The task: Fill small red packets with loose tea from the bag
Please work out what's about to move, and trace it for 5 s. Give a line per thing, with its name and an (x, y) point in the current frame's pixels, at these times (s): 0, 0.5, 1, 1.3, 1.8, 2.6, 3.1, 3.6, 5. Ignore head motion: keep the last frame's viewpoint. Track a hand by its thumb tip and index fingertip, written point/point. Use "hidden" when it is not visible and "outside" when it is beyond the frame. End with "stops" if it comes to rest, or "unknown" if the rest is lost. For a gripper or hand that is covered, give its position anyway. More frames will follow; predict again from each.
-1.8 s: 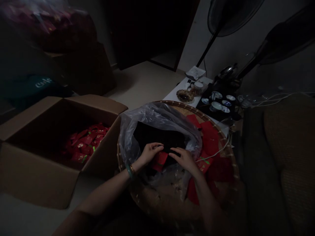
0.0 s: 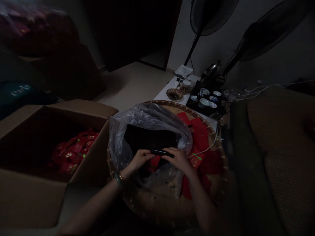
small red packet: (154, 163) (152, 161) (150, 160) (150, 160) (147, 159) (142, 141) hidden hidden (112, 141)
black corded heat sealer: (163, 153) (168, 154) (169, 152) (168, 153) (168, 151) (171, 151) (160, 157) stops
clear plastic bag of loose tea: (150, 144) (150, 144) (150, 144) (150, 144) (150, 144) (150, 144) (150, 145) (153, 143) (149, 151)
left hand: (156, 156)/(156, 157) (155, 156)/(155, 156) (152, 155)/(153, 155) (151, 154)/(152, 154) (150, 152)/(150, 152) (143, 136)/(142, 137) (137, 129)/(138, 127) (141, 115)/(140, 115) (114, 126)/(113, 135)
right hand: (163, 157)/(162, 151) (167, 160)/(169, 155) (167, 160)/(169, 157) (168, 161)/(169, 158) (170, 157)/(168, 154) (172, 153)/(172, 151) (165, 135)/(162, 132) (166, 118)/(167, 113) unknown

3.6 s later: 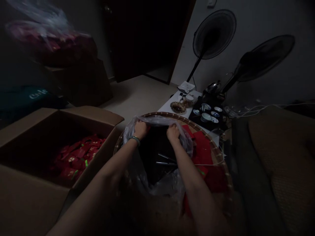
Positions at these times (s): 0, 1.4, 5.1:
small red packet: hidden (131, 144) (147, 158)
clear plastic bag of loose tea: (157, 153) (160, 160) (156, 164)
left hand: (148, 125)/(146, 125) (133, 134)/(130, 142) (145, 148)/(148, 145)

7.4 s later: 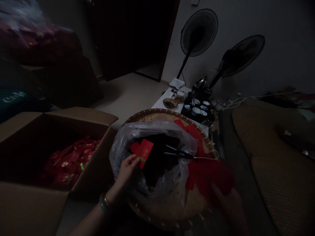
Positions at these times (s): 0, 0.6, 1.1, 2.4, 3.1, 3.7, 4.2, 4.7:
small red packet: (145, 152) (134, 141) (143, 151) (149, 171) (151, 172) (149, 169) (147, 166) (148, 170)
left hand: (141, 157)/(140, 157) (132, 148)/(133, 147) (143, 158)/(144, 156) (141, 173)/(142, 177) (144, 165)/(147, 164) (153, 177)/(158, 166) (149, 172)/(147, 155) (150, 174)/(152, 163)

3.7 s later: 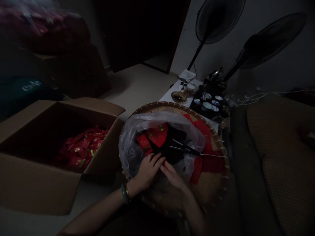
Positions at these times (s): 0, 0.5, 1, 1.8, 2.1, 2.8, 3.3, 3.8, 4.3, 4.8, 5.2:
small red packet: (155, 161) (153, 158) (154, 162) (148, 154) (148, 156) (157, 155) (157, 156) (157, 156) (158, 158) (156, 157) (155, 156)
left hand: (159, 169)/(164, 158) (155, 164)/(154, 148) (156, 165)/(158, 155) (147, 156)/(153, 155) (148, 156)/(153, 152) (158, 156)/(162, 149) (159, 158)/(163, 149) (158, 158)/(163, 148) (160, 160)/(165, 151) (158, 158)/(161, 148) (158, 158)/(161, 147)
right hand: (160, 165)/(157, 158) (164, 166)/(162, 159) (162, 174)/(158, 159) (164, 166)/(162, 160) (168, 164)/(167, 159) (173, 166)/(170, 155) (171, 163)/(168, 155) (170, 166)/(166, 156) (171, 166)/(166, 157) (167, 161)/(165, 152) (166, 161)/(163, 154)

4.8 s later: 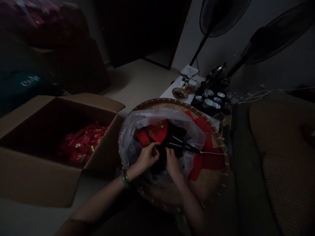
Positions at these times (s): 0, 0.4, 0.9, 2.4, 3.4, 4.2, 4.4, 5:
small red packet: (156, 153) (155, 153) (154, 152) (158, 153) (157, 152) (157, 153) (157, 153) (160, 159)
right hand: (166, 158)/(165, 149) (165, 157)/(163, 151) (168, 156)/(166, 153) (167, 160)/(164, 159) (165, 159)/(164, 150) (167, 162)/(161, 154) (167, 162)/(162, 156) (165, 162)/(162, 159)

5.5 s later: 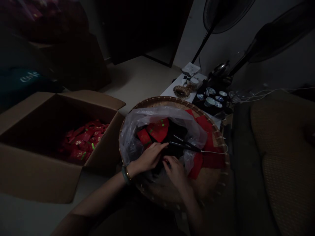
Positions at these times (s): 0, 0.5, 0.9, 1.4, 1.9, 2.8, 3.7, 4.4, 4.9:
small red packet: (161, 159) (160, 157) (160, 159) (160, 162) (161, 159) (158, 154) (150, 153) (152, 155) (153, 155)
left hand: (159, 155)/(168, 144) (158, 157)/(163, 156) (161, 158)/(166, 150) (164, 160)/(161, 162) (163, 169)/(162, 165) (162, 161)/(162, 149) (149, 154)/(154, 153) (153, 155)/(159, 151) (153, 155)/(159, 150)
right hand: (166, 161)/(162, 159) (166, 160)/(162, 160) (165, 161)/(160, 161) (169, 158)/(169, 150) (168, 153)/(167, 152) (166, 160)/(162, 158) (160, 153)/(157, 145) (169, 155)/(169, 152) (162, 158)/(160, 152)

